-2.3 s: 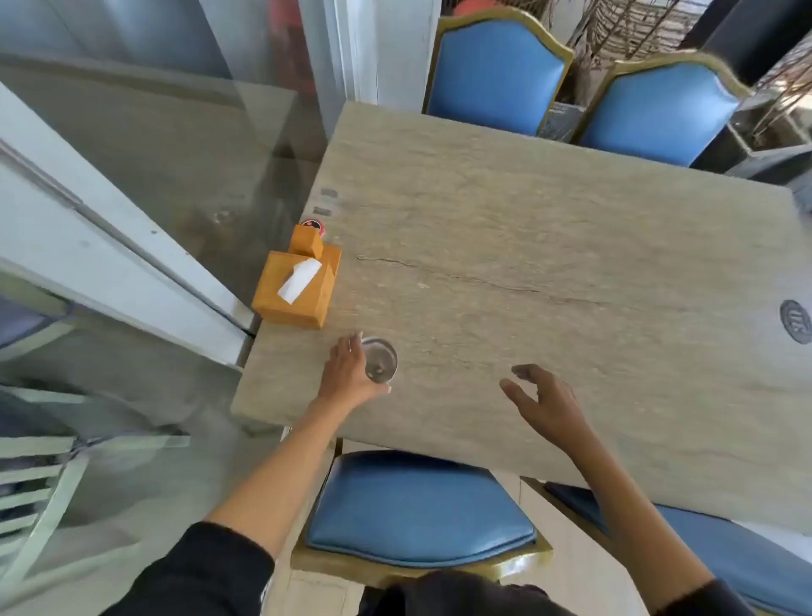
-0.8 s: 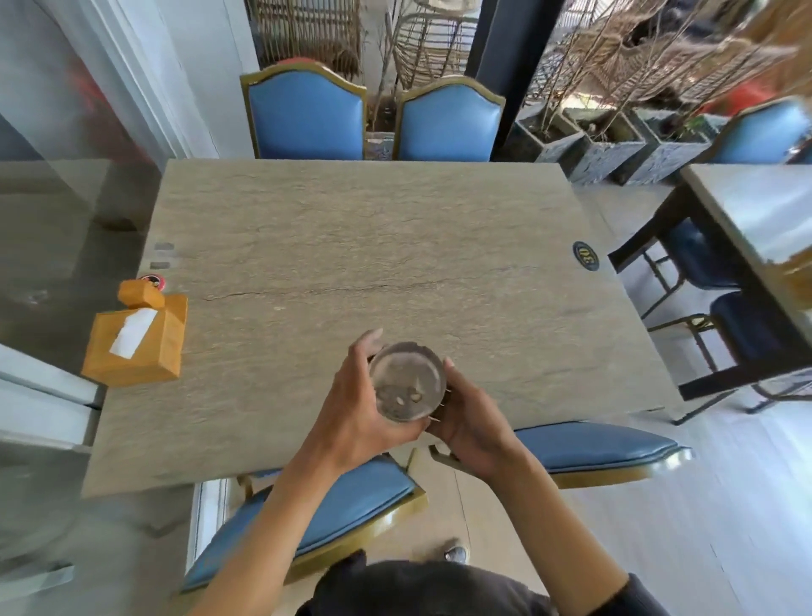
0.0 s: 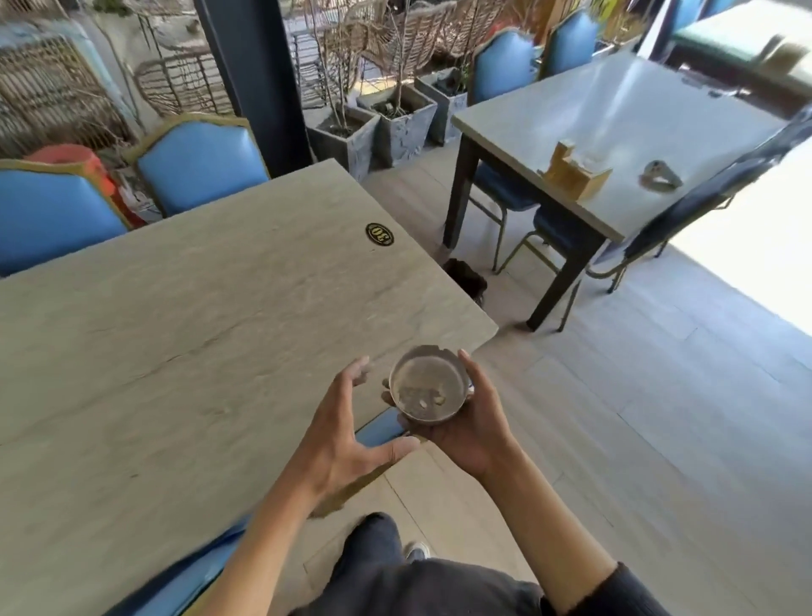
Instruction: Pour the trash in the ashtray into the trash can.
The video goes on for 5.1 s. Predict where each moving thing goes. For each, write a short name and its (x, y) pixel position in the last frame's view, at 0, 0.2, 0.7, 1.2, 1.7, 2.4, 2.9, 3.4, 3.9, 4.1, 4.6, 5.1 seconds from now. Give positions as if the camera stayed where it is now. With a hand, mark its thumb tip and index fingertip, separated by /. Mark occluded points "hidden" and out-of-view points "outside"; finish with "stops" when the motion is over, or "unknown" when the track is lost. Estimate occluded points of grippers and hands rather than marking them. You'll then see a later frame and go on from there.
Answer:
round metal ashtray: (429, 385) (469, 355) (554, 305) (596, 269) (561, 222) (506, 220) (481, 254) (466, 282) (457, 282) stops
left hand: (416, 442)/(365, 355) (437, 403)/(400, 331) (480, 328)/(473, 308) (545, 294)/(531, 280) (520, 247)/(499, 237) (481, 261)/(464, 265) (452, 304)/(447, 308) (442, 314)/(437, 322) stops
right hand: (446, 350)/(405, 366) (491, 328)/(447, 339) (570, 281)/(533, 297) (612, 245)/(571, 267) (569, 201)/(541, 225) (508, 205)/(495, 221) (480, 243)/(473, 256) (461, 272)/(459, 284) (449, 276)/(451, 284) stops

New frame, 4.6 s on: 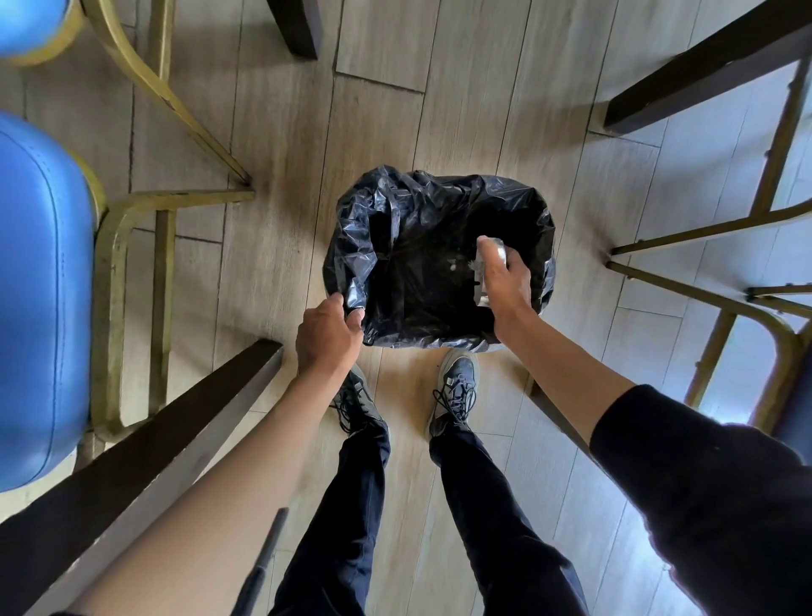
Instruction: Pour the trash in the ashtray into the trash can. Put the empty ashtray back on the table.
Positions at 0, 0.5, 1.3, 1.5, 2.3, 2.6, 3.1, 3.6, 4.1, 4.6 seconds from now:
round metal ashtray: (488, 272) (476, 271) (450, 269) (446, 271) (459, 295) (457, 292) (474, 302) (619, 379) hidden hidden
left hand: (359, 306)/(341, 307) (357, 306)/(338, 303) (358, 308)/(345, 319) (358, 306)/(344, 309) (356, 308)/(346, 311) (356, 311)/(348, 317) (354, 321)/(338, 318) (412, 448)/(408, 420) unknown
right hand: (480, 236)/(481, 247) (455, 237)/(483, 249) (415, 283)/(464, 246) (412, 287)/(459, 244) (431, 315)/(476, 275) (429, 318)/(475, 275) (441, 318)/(490, 284) (702, 338)/(601, 321) unknown

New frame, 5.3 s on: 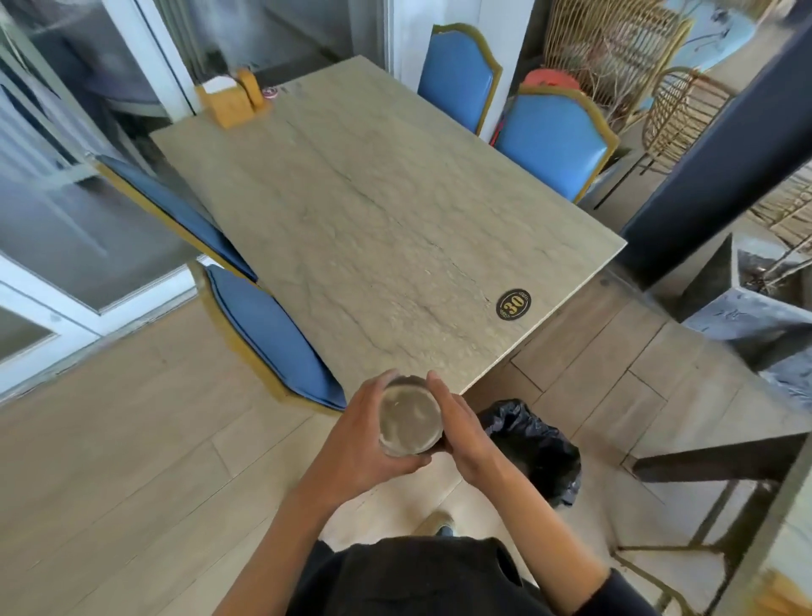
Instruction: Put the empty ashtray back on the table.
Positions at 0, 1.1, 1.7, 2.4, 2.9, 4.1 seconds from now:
round metal ashtray: (409, 417) (254, 276) (302, 223) (346, 192) (376, 179) (377, 167)
left hand: (437, 461)/(403, 369) (259, 308)/(265, 252) (306, 244)/(311, 211) (342, 210)/(351, 183) (375, 194)/(377, 168) (372, 184)/(366, 159)
right hand: (431, 369)/(399, 392) (336, 314)/(344, 322) (350, 268)/(375, 258) (362, 250)/(388, 254) stops

